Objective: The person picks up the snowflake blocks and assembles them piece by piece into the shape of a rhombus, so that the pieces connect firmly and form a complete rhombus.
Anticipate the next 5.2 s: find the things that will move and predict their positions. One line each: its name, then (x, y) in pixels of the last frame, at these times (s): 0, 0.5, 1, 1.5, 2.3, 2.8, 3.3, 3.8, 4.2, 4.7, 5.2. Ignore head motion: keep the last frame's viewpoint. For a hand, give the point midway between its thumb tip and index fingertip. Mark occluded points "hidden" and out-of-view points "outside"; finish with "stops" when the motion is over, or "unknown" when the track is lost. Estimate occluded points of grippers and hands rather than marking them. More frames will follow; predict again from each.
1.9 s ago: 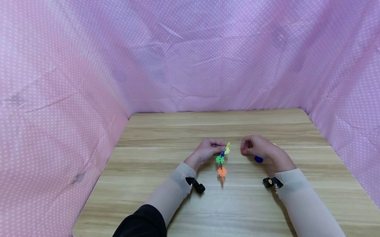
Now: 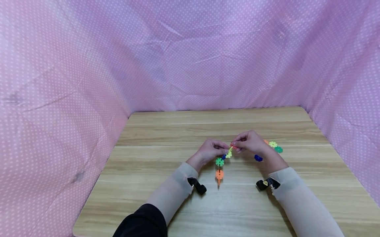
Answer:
multicolored snowflake block chain: (220, 164) (226, 163) (235, 171) (241, 165) (237, 164) (240, 160) (242, 158) (243, 157) (241, 157) stops
red snowflake block: (233, 147) (231, 141) (227, 149) (226, 146) (223, 144) stops
orange snowflake block: (266, 142) (266, 142) (266, 142) (265, 142) (264, 142) (258, 138) (238, 140) (230, 141) (227, 142) stops
left hand: (229, 151) (228, 148) (227, 145) (225, 145) (222, 142) (222, 142) (222, 142) (223, 142) (222, 142) stops
right hand: (232, 145) (233, 140) (229, 146) (243, 137) (266, 142) (259, 139) (239, 141) (232, 143) (229, 144) stops

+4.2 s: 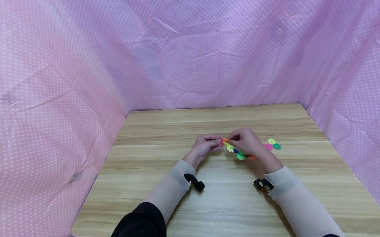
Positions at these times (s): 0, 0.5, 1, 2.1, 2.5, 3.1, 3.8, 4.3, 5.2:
yellow snowflake block: (271, 141) (271, 141) (271, 141) hidden hidden (273, 141) (264, 132) (246, 130) (232, 138)
right hand: (227, 143) (227, 141) (226, 143) (254, 133) (270, 138) (272, 142) (266, 132) (248, 131) (235, 138)

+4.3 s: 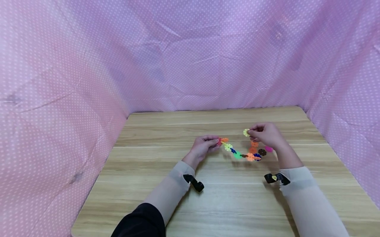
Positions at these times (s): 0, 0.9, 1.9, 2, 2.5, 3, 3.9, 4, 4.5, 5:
yellow snowflake block: (246, 132) (232, 139) stops
orange snowflake block: (254, 144) (254, 144) (254, 144) (254, 144) (254, 144) (255, 144) (241, 137) (239, 137) stops
right hand: (248, 133) (235, 140) (234, 141) (236, 140) (254, 143) (255, 145) (242, 138) (240, 138) (239, 138) (237, 140)

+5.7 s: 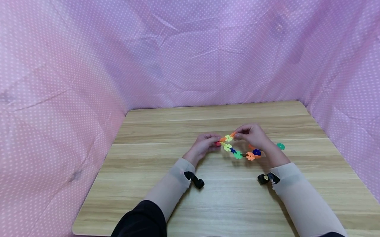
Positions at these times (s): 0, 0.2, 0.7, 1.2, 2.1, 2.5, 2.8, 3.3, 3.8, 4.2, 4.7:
multicolored snowflake block chain: (237, 154) (235, 155) (234, 156) (234, 155) (233, 154) (234, 154) (234, 154) (233, 155) (232, 155) (231, 157) (228, 156)
orange snowflake block: (233, 134) (230, 137) (230, 139) (230, 138) (229, 137) (229, 137) (229, 137) (229, 138) (229, 139) (229, 141) (227, 142)
orange snowflake block: (251, 147) (251, 147) (251, 146) (252, 145) (251, 144) (249, 142) (243, 138) (237, 136) (235, 138) (233, 139) (232, 140)
right hand: (234, 136) (232, 138) (233, 138) (251, 145) (250, 145) (250, 143) (244, 137) (238, 135) (236, 136) (235, 137) (233, 138)

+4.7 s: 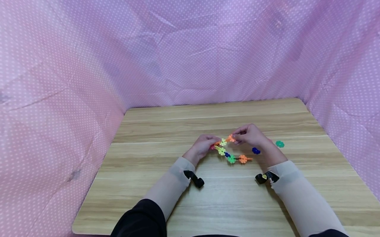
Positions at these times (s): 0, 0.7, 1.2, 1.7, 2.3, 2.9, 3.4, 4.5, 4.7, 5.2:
red snowflake block: (213, 147) (213, 146) (214, 154) (212, 161) stops
orange snowflake block: (217, 144) (218, 142) (218, 151) (216, 157) stops
yellow snowflake block: (223, 142) (223, 140) (222, 146) (220, 152) stops
orange snowflake block: (227, 140) (227, 138) (225, 143) (223, 147) stops
orange snowflake block: (231, 138) (231, 135) (229, 139) (227, 143) (225, 142) stops
brown snowflake block: (261, 146) (261, 146) (261, 146) (261, 146) (261, 146) (257, 140) (241, 136) (228, 138) stops
right hand: (232, 137) (233, 134) (230, 137) (228, 140) (262, 143) (258, 140) (242, 136) (229, 139) stops

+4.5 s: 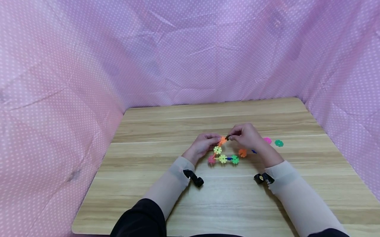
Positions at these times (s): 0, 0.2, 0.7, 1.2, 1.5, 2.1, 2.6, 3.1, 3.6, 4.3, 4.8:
blue snowflake block: (254, 151) (254, 151) (254, 151) (254, 151) (254, 147) (248, 138) (239, 136) (236, 137) (234, 138) stops
right hand: (228, 138) (227, 138) (228, 139) (250, 144) (255, 149) (250, 138) (241, 136) (237, 136) stops

